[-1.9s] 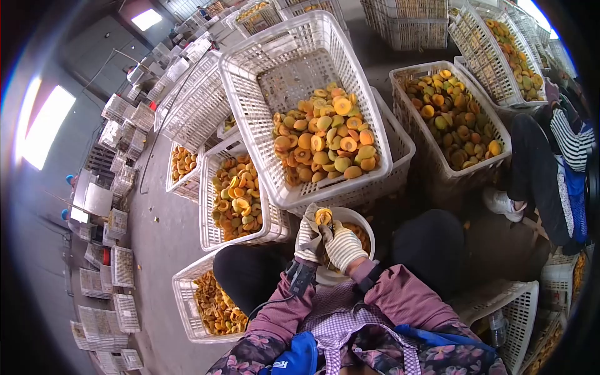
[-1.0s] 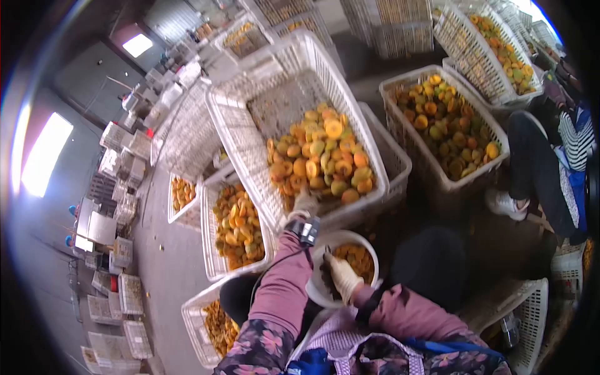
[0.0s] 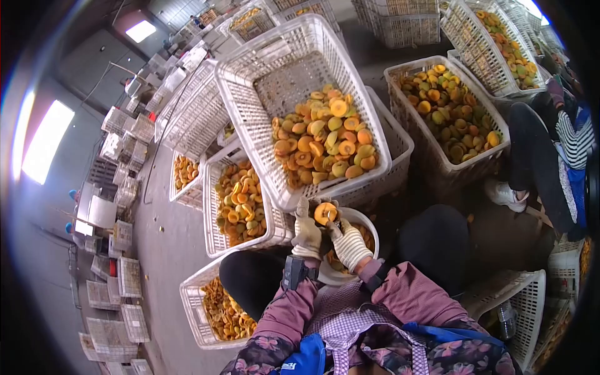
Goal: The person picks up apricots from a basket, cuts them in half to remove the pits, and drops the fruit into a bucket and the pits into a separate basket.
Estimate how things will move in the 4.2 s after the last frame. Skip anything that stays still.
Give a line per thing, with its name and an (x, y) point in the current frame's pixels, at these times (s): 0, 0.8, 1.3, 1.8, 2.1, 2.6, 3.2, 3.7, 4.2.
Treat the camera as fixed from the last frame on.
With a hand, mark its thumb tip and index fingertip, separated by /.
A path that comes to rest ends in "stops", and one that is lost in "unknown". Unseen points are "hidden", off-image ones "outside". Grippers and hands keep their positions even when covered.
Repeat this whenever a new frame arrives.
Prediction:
metal loop pitting knife: (331, 223) (325, 237) (324, 241) (323, 244) (330, 232) (335, 222) (331, 230) (327, 228) (323, 226)
apricot half: (325, 214) (329, 226) (321, 242) hidden hidden hidden hidden hidden hidden
apricot half: hidden hidden hidden hidden hidden (333, 216) (326, 221) (325, 229) hidden
left hand: (314, 200)/(324, 201) (322, 212)/(328, 217) (313, 215)/(320, 231) (301, 180)/(295, 172) (320, 184)/(324, 174) (317, 217)/(333, 207) (312, 216)/(323, 213) (321, 214)/(334, 222) (314, 178)/(309, 168)
right hand: (330, 226)/(331, 223) (321, 241)/(320, 245) (315, 250)/(314, 265) (332, 249)/(334, 248) (334, 229)/(333, 227) (326, 227)/(328, 220) (331, 234)/(335, 225) (319, 243)/(318, 259) (323, 224)/(317, 243)

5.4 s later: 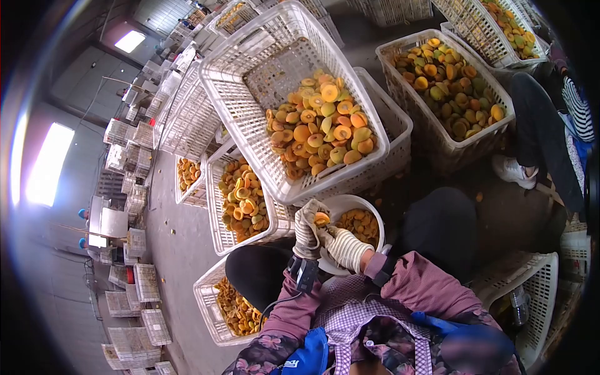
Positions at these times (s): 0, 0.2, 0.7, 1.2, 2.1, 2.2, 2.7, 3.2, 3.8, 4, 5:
metal loop pitting knife: hidden hidden (327, 216) (334, 204) (331, 217) (330, 218) (329, 223) (329, 221) (331, 226) (331, 224) (335, 216)
apricot half: hidden hidden hidden (326, 191) (325, 208) (324, 209) (321, 212) (320, 212) (327, 215) (323, 214) hidden
left hand: (313, 202)/(326, 214) (305, 198)/(320, 210) (318, 143)/(313, 133) (316, 190)/(332, 184) (310, 204)/(325, 202) (304, 206)/(320, 203) (304, 210)/(316, 205) (308, 216)/(314, 202) (327, 222)/(321, 201) (307, 209)/(324, 208) (325, 169)/(317, 161)
right hand: (314, 228)/(317, 236) (313, 237)/(318, 256) (326, 213)/(321, 232) (329, 211)/(326, 209) (326, 222)/(332, 213) (325, 222)/(332, 213) (325, 225)/(331, 213) (321, 224)/(317, 221) (324, 231)/(322, 230) (325, 230)/(332, 223) (331, 218)/(327, 228)

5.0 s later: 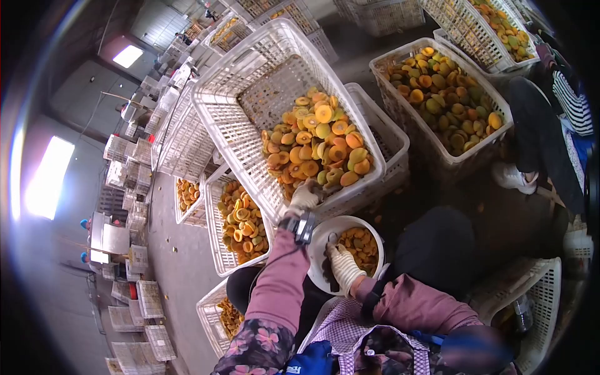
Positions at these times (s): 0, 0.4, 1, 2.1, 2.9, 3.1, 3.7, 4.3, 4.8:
apricot half: hidden (325, 232) (329, 251) hidden hidden hidden hidden hidden hidden
apricot half: hidden hidden hidden (327, 228) (320, 241) (321, 245) (312, 263) hidden hidden
left hand: (323, 191)/(314, 183) (313, 220)/(324, 221) (315, 237)/(328, 243) (314, 223)/(333, 222) (307, 229)/(324, 235) (305, 236)/(321, 236) (295, 235)/(310, 248) (334, 177)/(329, 168) (305, 229)/(309, 219)
right hand: (328, 243)/(325, 252) (328, 245)/(330, 242) (322, 257)/(322, 275) (325, 243)/(323, 238) (322, 256)/(324, 251) (321, 258)/(322, 252) (312, 271)/(317, 288) (332, 243)/(333, 247) (324, 247)/(331, 239)

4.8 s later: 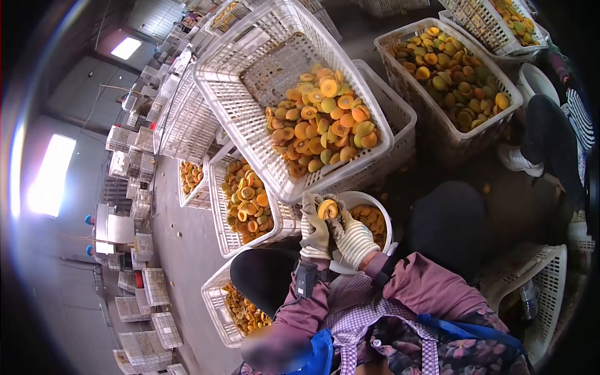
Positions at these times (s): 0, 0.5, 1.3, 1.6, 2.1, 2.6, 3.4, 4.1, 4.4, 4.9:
apricot half: (327, 209) (334, 226) hidden hidden hidden hidden hidden hidden hidden hidden
apricot half: hidden hidden hidden (329, 204) (330, 213) (329, 218) hidden hidden hidden hidden
left hand: (312, 203)/(316, 193) (326, 210)/(333, 212) (321, 171)/(317, 163) (320, 198)/(327, 190) (321, 206)/(328, 202) (322, 210)/(329, 204) (331, 163)/(316, 149) (314, 204)/(320, 194) (316, 213)/(319, 202) (313, 211)/(327, 207)
right hand: (332, 221)/(338, 214) (325, 237)/(326, 248) (333, 213)/(327, 230) (332, 218)/(334, 214) (329, 231)/(331, 226) (327, 233)/(326, 235) (332, 220)/(329, 239) (330, 222)/(334, 215) (328, 227)/(335, 212) (326, 233)/(327, 228)

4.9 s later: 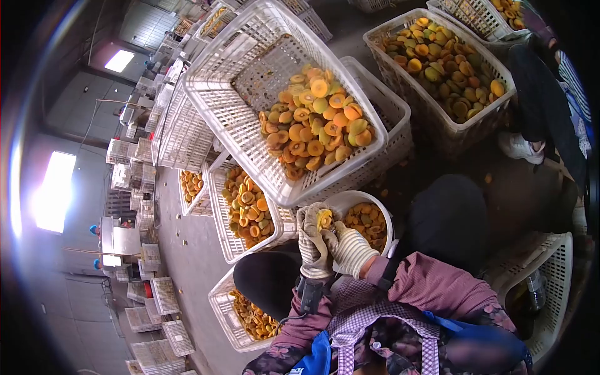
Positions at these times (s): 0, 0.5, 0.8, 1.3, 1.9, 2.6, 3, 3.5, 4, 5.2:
metal loop pitting knife: hidden hidden hidden (332, 235) (348, 195) (334, 223) (324, 240) (332, 218) (334, 212) hidden
apricot half: hidden hidden hidden hidden (344, 184) (331, 211) (260, 197) hidden hidden hidden
apricot half: hidden hidden hidden hidden hidden hidden hidden hidden (327, 203) (331, 222)
left hand: (308, 215)/(323, 210) (304, 215)/(318, 213) (308, 211)/(321, 221) (297, 186)/(287, 182) (333, 181)/(342, 173) (319, 203)/(330, 204) (287, 204)/(259, 208) (317, 167)/(315, 159) (318, 208)/(319, 194) (320, 217)/(330, 213)
right hand: (325, 235)/(325, 230) (319, 239)/(320, 232) (319, 244)/(315, 245) (330, 236)/(325, 253) (343, 199)/(341, 197) (330, 224)/(325, 233) (323, 236)/(324, 255) (326, 221)/(325, 228) (330, 223)/(334, 214) (328, 243)/(330, 237)

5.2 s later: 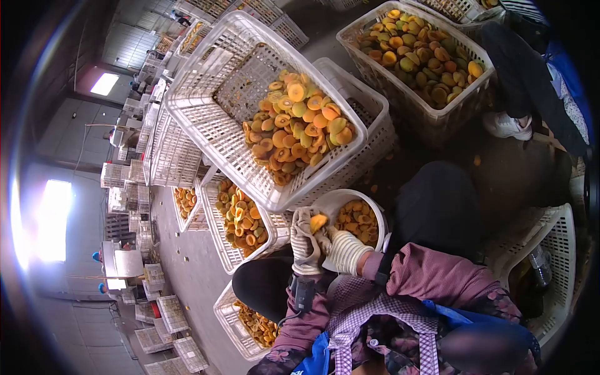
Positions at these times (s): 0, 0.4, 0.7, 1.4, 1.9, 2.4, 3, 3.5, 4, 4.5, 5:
metal loop pitting knife: hidden (320, 236) (323, 223) (321, 217) (320, 218) (319, 219) (321, 218) (322, 220) (323, 222) stops
apricot half: (318, 222) (234, 211) hidden hidden hidden hidden hidden hidden hidden hidden hidden
apricot half: hidden hidden hidden (314, 212) (292, 218) hidden hidden hidden hidden hidden hidden
apricot half: hidden hidden hidden hidden hidden hidden (311, 211) (314, 214) (313, 223) (318, 237) hidden
left hand: (307, 218)/(316, 213) (260, 207)/(255, 200) (299, 152)/(294, 145) (297, 210)/(312, 202) (287, 214)/(290, 212) (301, 166)/(292, 160) (296, 208)/(304, 199) (304, 211)/(311, 206) (297, 215)/(312, 213) (311, 217)/(319, 228) (290, 179)/(277, 167)
right hand: (318, 243)/(320, 237) (315, 238)/(318, 257) (319, 222)/(318, 238) (316, 223)/(323, 214) (307, 244)/(314, 263) (314, 223)/(313, 233) (317, 223)/(321, 213) (317, 226)/(316, 227) (316, 235)/(313, 239) (310, 250)/(310, 260) (321, 227)/(320, 243)

